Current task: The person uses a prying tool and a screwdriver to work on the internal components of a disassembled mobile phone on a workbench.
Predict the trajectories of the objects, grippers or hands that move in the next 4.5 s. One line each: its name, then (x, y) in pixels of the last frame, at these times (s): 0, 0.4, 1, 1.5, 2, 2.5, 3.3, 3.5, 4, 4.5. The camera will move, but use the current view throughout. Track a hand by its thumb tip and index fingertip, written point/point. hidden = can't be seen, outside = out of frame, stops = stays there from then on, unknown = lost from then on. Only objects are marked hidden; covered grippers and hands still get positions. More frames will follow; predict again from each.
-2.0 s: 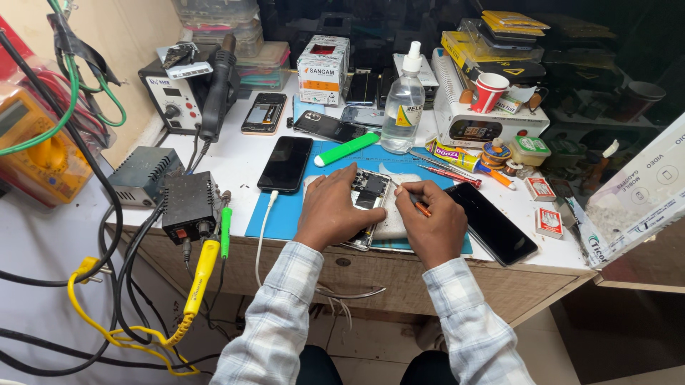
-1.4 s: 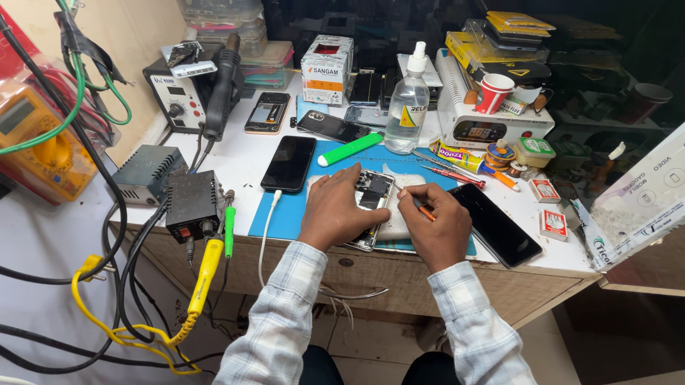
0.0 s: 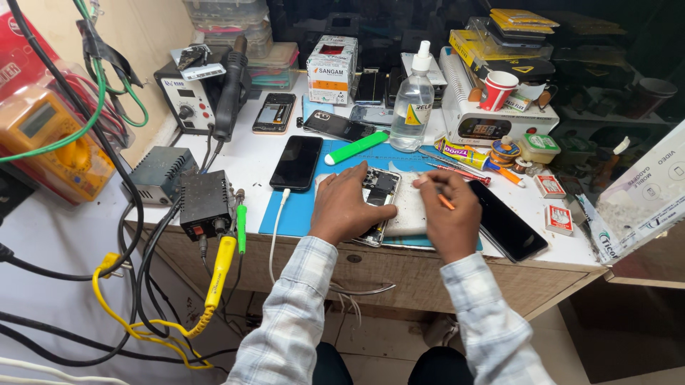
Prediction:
disassembled phone with exposed internals: (371, 204) (370, 203) (368, 196) (389, 205) (389, 205) (398, 194) (383, 192) stops
thin prying tool with copper-orange handle: (439, 194) (429, 179) (416, 180) (492, 184) (584, 212) (558, 213) (442, 223) (441, 222) (439, 216) (443, 216)
left hand: (391, 212)/(359, 162) (390, 215)/(362, 165) (390, 213)/(362, 161) (434, 179)/(421, 152) (448, 167)/(442, 172) (405, 208)/(374, 174) (403, 215)/(383, 168) stops
right hand: (417, 181)/(425, 179) (413, 181)/(413, 173) (404, 178)/(410, 173) (483, 159)/(466, 179) (596, 178)/(563, 201) (550, 199)/(534, 182) (430, 214)/(436, 213) (429, 213)/(433, 211) stops

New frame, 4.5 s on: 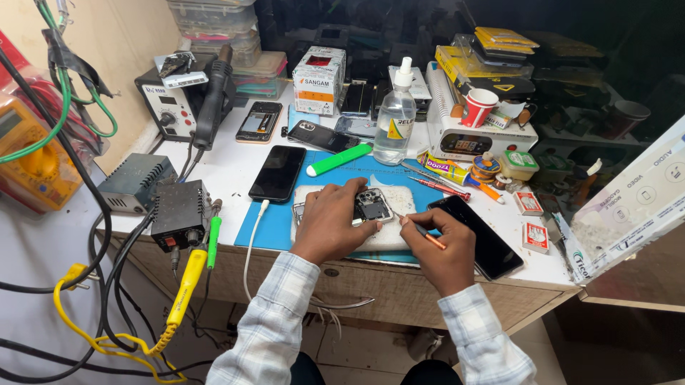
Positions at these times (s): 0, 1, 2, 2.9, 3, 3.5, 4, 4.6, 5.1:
left hand: (379, 228)/(362, 179) (394, 217)/(392, 190) (383, 229)/(366, 187) (380, 225)/(366, 185) stops
right hand: (405, 221)/(408, 220) (415, 218)/(415, 216) (402, 229)/(410, 229) (403, 228)/(414, 234) (406, 226)/(415, 231) (405, 226)/(414, 232) (402, 227)/(409, 227) stops

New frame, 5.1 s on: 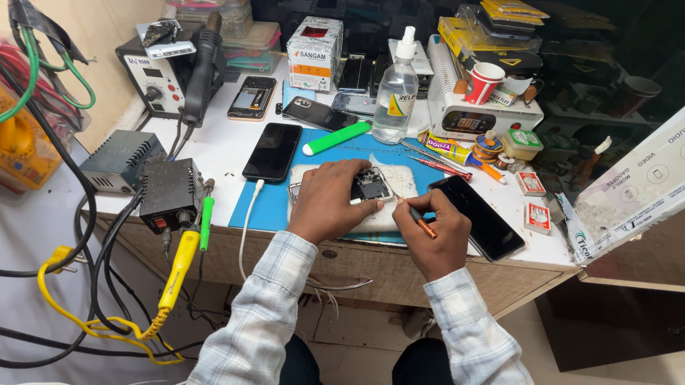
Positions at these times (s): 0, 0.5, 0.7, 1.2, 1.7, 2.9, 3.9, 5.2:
thin prying tool with copper-orange handle: (415, 215) (414, 210) (418, 215) (416, 214) (415, 203) (417, 202) (418, 195) (414, 190)
right hand: (402, 204)/(411, 207) (401, 199)/(410, 202) (400, 200)/(409, 205) (399, 204)/(409, 210) (399, 194)/(406, 192) (400, 192)/(407, 193) (400, 189)/(404, 189) (399, 184)/(402, 184)

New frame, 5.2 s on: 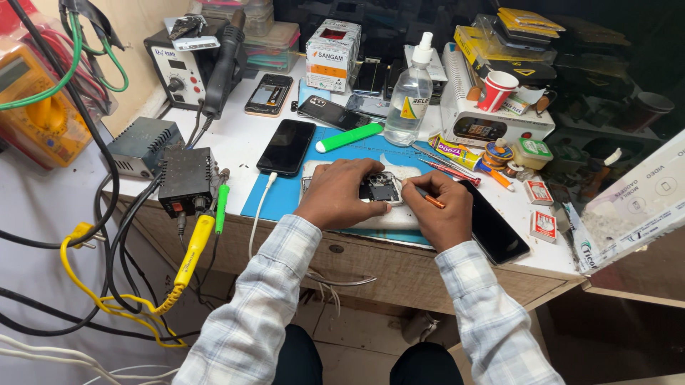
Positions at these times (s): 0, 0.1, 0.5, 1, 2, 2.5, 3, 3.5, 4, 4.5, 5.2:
thin prying tool with copper-orange handle: (422, 192) (423, 191) (447, 193) (449, 195) (429, 205) (428, 204) (424, 206) (422, 204) (422, 201) stops
left hand: (387, 212)/(378, 172) (389, 212)/(377, 172) (400, 180)/(402, 175) (393, 129)/(385, 147) (387, 226)/(378, 181) (388, 224)/(377, 182) (389, 223)/(376, 180) (389, 222)/(374, 180) (389, 223)/(376, 179) (388, 224)/(374, 181) (391, 228)/(374, 180)
right hand: (407, 186)/(411, 186) (408, 185)/(411, 185) (431, 180)/(432, 180) (432, 180)/(435, 180) (414, 195)/(421, 198) (412, 195)/(418, 198) (410, 194)/(418, 198) (408, 193)/(416, 197) (407, 191)/(413, 194) stops

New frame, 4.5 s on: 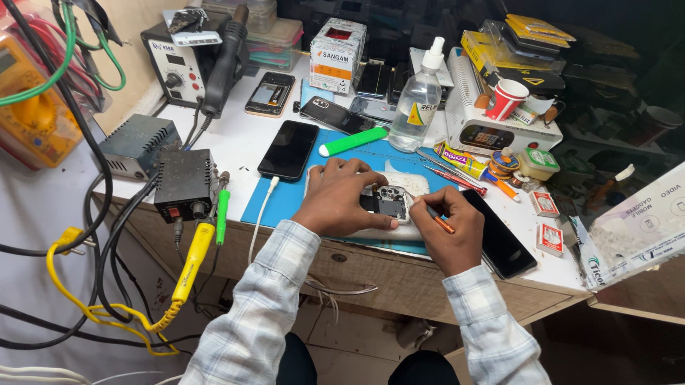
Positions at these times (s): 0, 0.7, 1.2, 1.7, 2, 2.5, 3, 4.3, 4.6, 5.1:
disassembled phone with exposed internals: (360, 199) (362, 199) (373, 199) (375, 195) (368, 191) (370, 189) (373, 192) (367, 189) stops
thin prying tool with copper-orange handle: (429, 211) (433, 207) (456, 208) (451, 210) (445, 222) (445, 236) (440, 235) (435, 235) (432, 231) (438, 233)
left hand: (396, 233)/(381, 187) (399, 238)/(382, 187) (385, 241)/(411, 194) (414, 248)/(381, 170) (391, 248)/(382, 170) (401, 230)/(383, 167) (400, 235)/(383, 168) (381, 246)/(385, 169) (377, 246)/(383, 168) (393, 188)/(347, 147)
right hand: (417, 201)/(423, 204) (417, 197)/(421, 199) (444, 192)/(444, 196) (437, 196)/(438, 194) (426, 210)/(427, 207) (428, 223)/(437, 227) (423, 223)/(432, 226) (417, 226)/(418, 222) (411, 223)/(413, 219) (418, 224)/(415, 218)

